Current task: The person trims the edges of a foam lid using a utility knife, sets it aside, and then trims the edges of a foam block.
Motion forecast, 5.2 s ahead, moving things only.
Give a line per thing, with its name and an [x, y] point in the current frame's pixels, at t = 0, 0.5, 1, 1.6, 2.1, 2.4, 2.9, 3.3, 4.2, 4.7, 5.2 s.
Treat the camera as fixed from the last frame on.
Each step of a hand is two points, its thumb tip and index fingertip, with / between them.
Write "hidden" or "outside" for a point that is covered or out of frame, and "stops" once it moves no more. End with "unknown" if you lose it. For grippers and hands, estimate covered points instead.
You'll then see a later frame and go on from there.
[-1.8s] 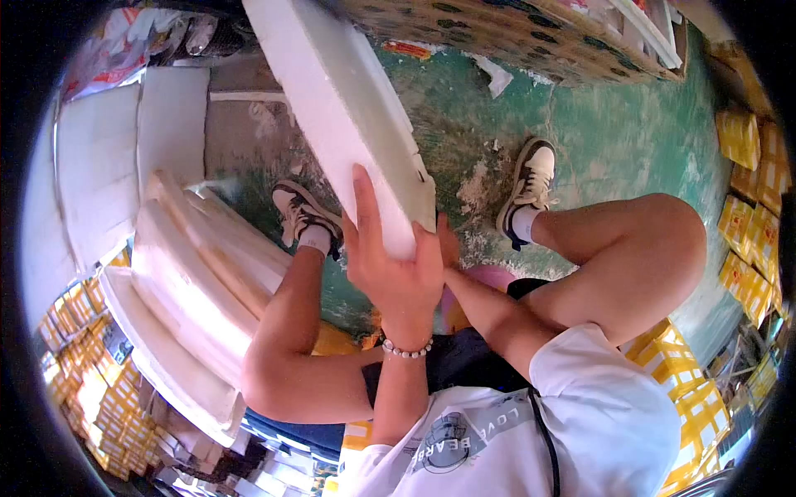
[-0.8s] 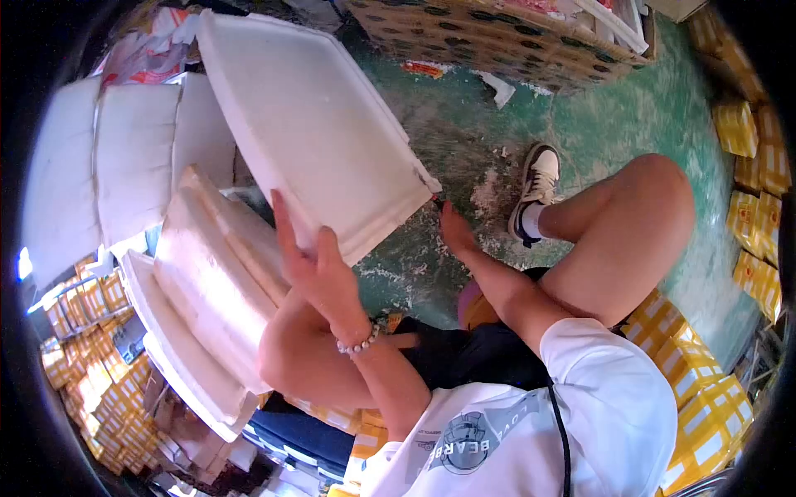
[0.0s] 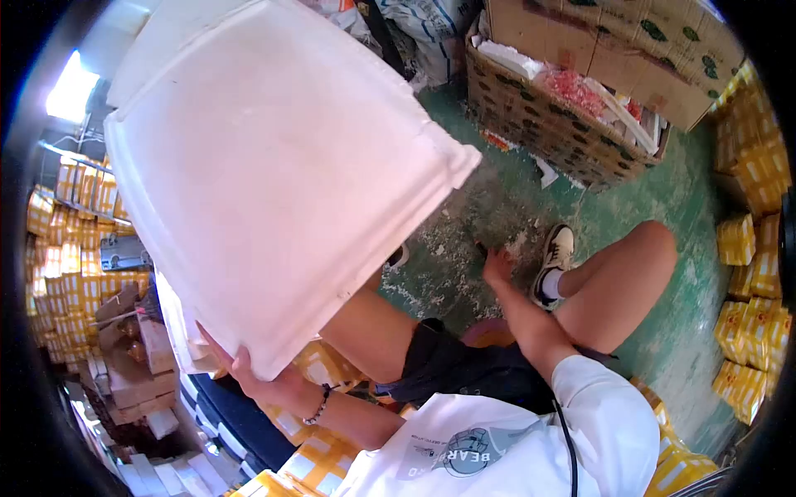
white foam lid: [280, 180] [310, 158] [341, 148] [344, 142] [356, 134] [341, 118] [306, 142] [326, 146] [335, 174] [336, 178] [359, 164]
small white foam scrap: hidden [506, 131] [597, 94] [605, 98] [614, 107] [619, 113] stops
long white foam strip: hidden hidden hidden hidden hidden [506, 3] [493, 3] [503, 21] [487, 10] [468, 34] hidden
left hand: [237, 351]/[208, 319] [312, 345]/[286, 344] [316, 334]/[294, 333] [319, 332]/[290, 338] [303, 345]/[286, 304] [325, 355]/[291, 304] [292, 345]/[274, 311] [297, 345]/[278, 306] [300, 345]/[290, 308] [300, 345]/[290, 312] [295, 325]/[308, 308]
right hand: [488, 255]/[493, 241] [501, 122]/[494, 119] [584, 85]/[582, 76] [618, 114]/[617, 96] [588, 72]/[592, 61] [507, 38]/[531, 23] [515, 59]/[513, 43] [527, 54]/[504, 49] [550, 69]/[549, 35] [508, 129]/[508, 77] unknown

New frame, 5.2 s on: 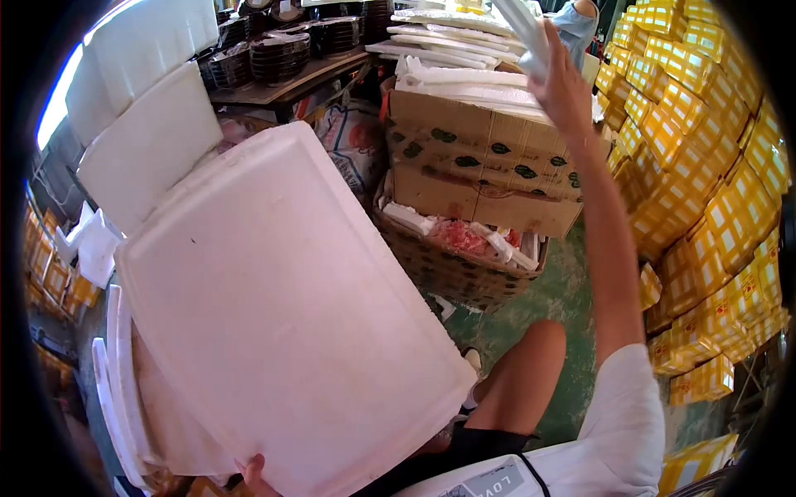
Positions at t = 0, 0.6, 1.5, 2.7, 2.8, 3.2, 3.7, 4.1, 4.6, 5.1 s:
white foam lid: [292, 317] [315, 315] [243, 306] [347, 354] [344, 354] [335, 346] [332, 338] stops
utility knife: hidden hidden hidden [399, 383] [395, 371] [359, 334] [349, 336] [347, 334] [349, 336] [353, 346]
long white foam strip: [527, 30] [506, 98] hidden hidden hidden hidden hidden hidden hidden hidden
left hand: [250, 451]/[259, 437] [263, 435]/[252, 408] [310, 429]/[276, 415] [369, 390]/[365, 364] [365, 389]/[362, 368] [361, 388]/[361, 371] [362, 390]/[364, 378] [363, 391]/[363, 381] [367, 390]/[366, 380] [378, 397]/[380, 386]
right hand: [528, 79]/[547, 31] [556, 120]/[549, 112] [365, 347]/[364, 342] [400, 391]/[412, 384] [396, 381]/[406, 377] [362, 342]/[362, 327] [352, 349]/[349, 332] [348, 343]/[345, 329] [353, 349]/[349, 337] [357, 361]/[354, 342]

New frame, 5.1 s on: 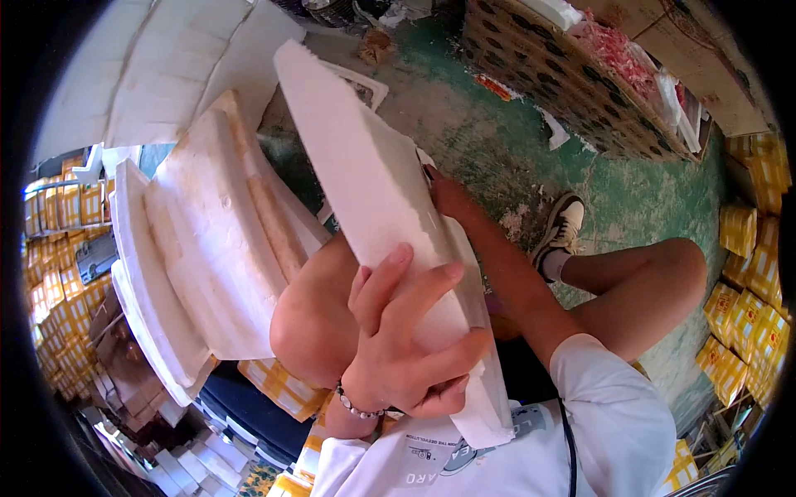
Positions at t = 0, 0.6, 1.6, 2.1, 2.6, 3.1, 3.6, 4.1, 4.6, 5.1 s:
white foam lid: [392, 226] [411, 253] [440, 263] [445, 271] [448, 276] [448, 273] [448, 273] [440, 280] [436, 284] [443, 289]
utility knife: [427, 174] [430, 175] [432, 183] [432, 184] [436, 193] [439, 200] [444, 207] [447, 213] [450, 217] [450, 219]
left hand: [462, 376]/[471, 346] [476, 365]/[456, 306] [476, 366]/[462, 309] [484, 377]/[452, 319] [478, 379]/[452, 317] [476, 371]/[460, 312] [480, 376]/[464, 319] [464, 370]/[447, 311] [461, 371]/[443, 315] [467, 369]/[456, 316]
right hand: [430, 188]/[427, 160] [432, 187]/[430, 161] [435, 196]/[434, 170] [436, 201]/[435, 171] [438, 210]/[438, 182] [440, 216]/[443, 187] [449, 227]/[449, 198] [450, 230]/[452, 207] [451, 233]/[455, 215] [452, 237]/[455, 216]

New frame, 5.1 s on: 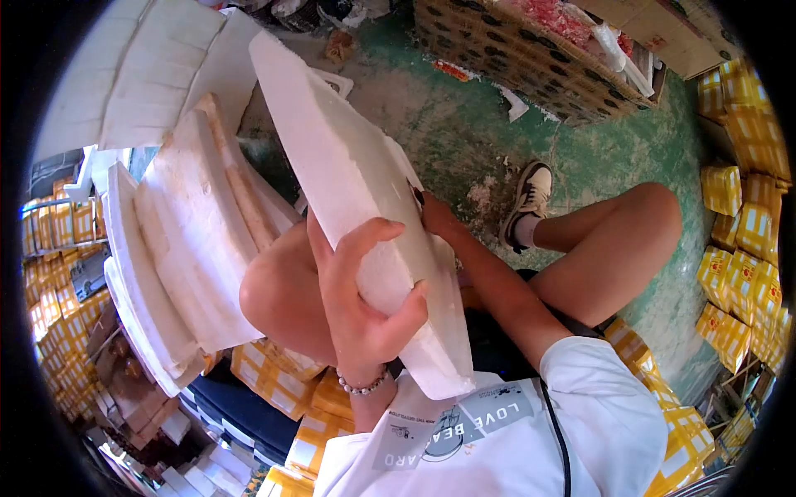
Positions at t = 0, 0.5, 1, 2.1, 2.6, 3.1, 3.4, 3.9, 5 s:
white foam lid: [369, 205] [366, 205] [359, 210] [365, 156] [375, 159] [367, 162] [377, 155] [382, 157] [379, 161]
utility knife: [418, 196] [420, 200] [422, 202] [428, 173] [431, 183] [435, 188] [434, 185] [436, 188] [444, 197]
left hand: [408, 293]/[384, 229] [408, 294]/[381, 229] [397, 295]/[368, 230] [381, 172]/[367, 110] [384, 176]/[368, 116] [378, 181]/[361, 119] [385, 177]/[370, 114] [391, 171]/[380, 109] [390, 179]/[381, 115]
right hand: [421, 213]/[423, 193] [421, 216]/[425, 199] [425, 219]/[428, 200] [432, 185]/[435, 172] [439, 202]/[439, 182] [438, 205]/[439, 187] [439, 200]/[440, 188] [441, 203]/[443, 196] [451, 210]/[456, 207]

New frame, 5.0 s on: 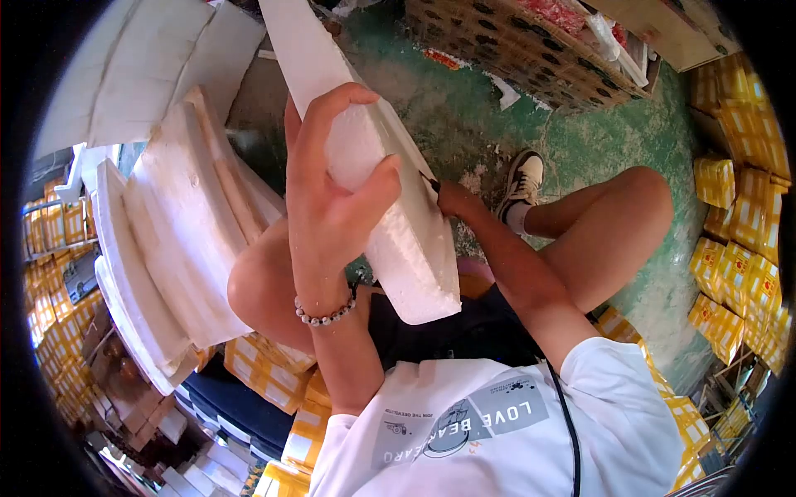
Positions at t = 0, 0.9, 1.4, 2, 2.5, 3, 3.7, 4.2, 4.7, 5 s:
white foam lid: [367, 147] [375, 156] [373, 166] [371, 166] [376, 169] [382, 166] [384, 171] [368, 167] [361, 152] [360, 150]
utility knife: [434, 185] [437, 190] [439, 196] [438, 195] [440, 198] [440, 201] [452, 214] [452, 221] [457, 216] [454, 211]
left hand: [378, 164]/[368, 99] [392, 162]/[385, 98] [381, 173]/[370, 104] [373, 168]/[365, 102] [388, 167]/[378, 104] [390, 172]/[383, 106] [383, 165]/[376, 100] [339, 174]/[323, 107] [342, 155]/[331, 91] [343, 154]/[333, 85]
right hand: [441, 199]/[446, 195] [443, 213]/[447, 207] [444, 211]/[452, 214] [447, 210]/[450, 209] [458, 214]/[460, 210] [459, 212]/[457, 211] [463, 229]/[466, 227] [457, 235]/[460, 230] [463, 229]/[465, 212] [457, 222]/[461, 215]

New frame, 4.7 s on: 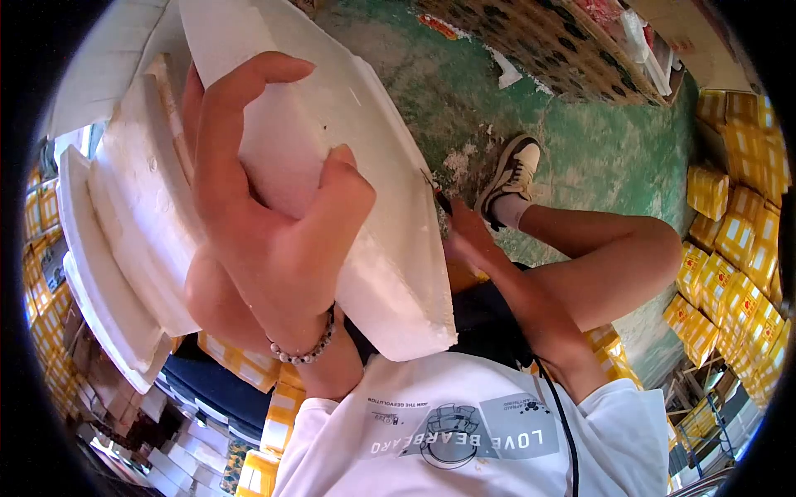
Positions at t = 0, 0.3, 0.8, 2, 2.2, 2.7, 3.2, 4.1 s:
white foam lid: [336, 162] [334, 159] [337, 163] [343, 129] [333, 122] [314, 156] [203, 264] [189, 291]
utility knife: [442, 200] [438, 194] [438, 202] hidden hidden [422, 192] [424, 180] hidden
left hand: [309, 163]/[295, 69] [310, 162]/[297, 61] [307, 157]/[297, 61] [323, 164]/[316, 44] [335, 154]/[296, 36] [286, 206]/[230, 77] [129, 389]/[60, 296] outside/[145, 495]
right hand: [447, 215]/[450, 196] [441, 207]/[446, 199] [439, 212]/[444, 202] [420, 205]/[427, 192] [424, 204]/[430, 191] [425, 201]/[435, 193] [434, 182]/[433, 183] [434, 155]/[444, 140]

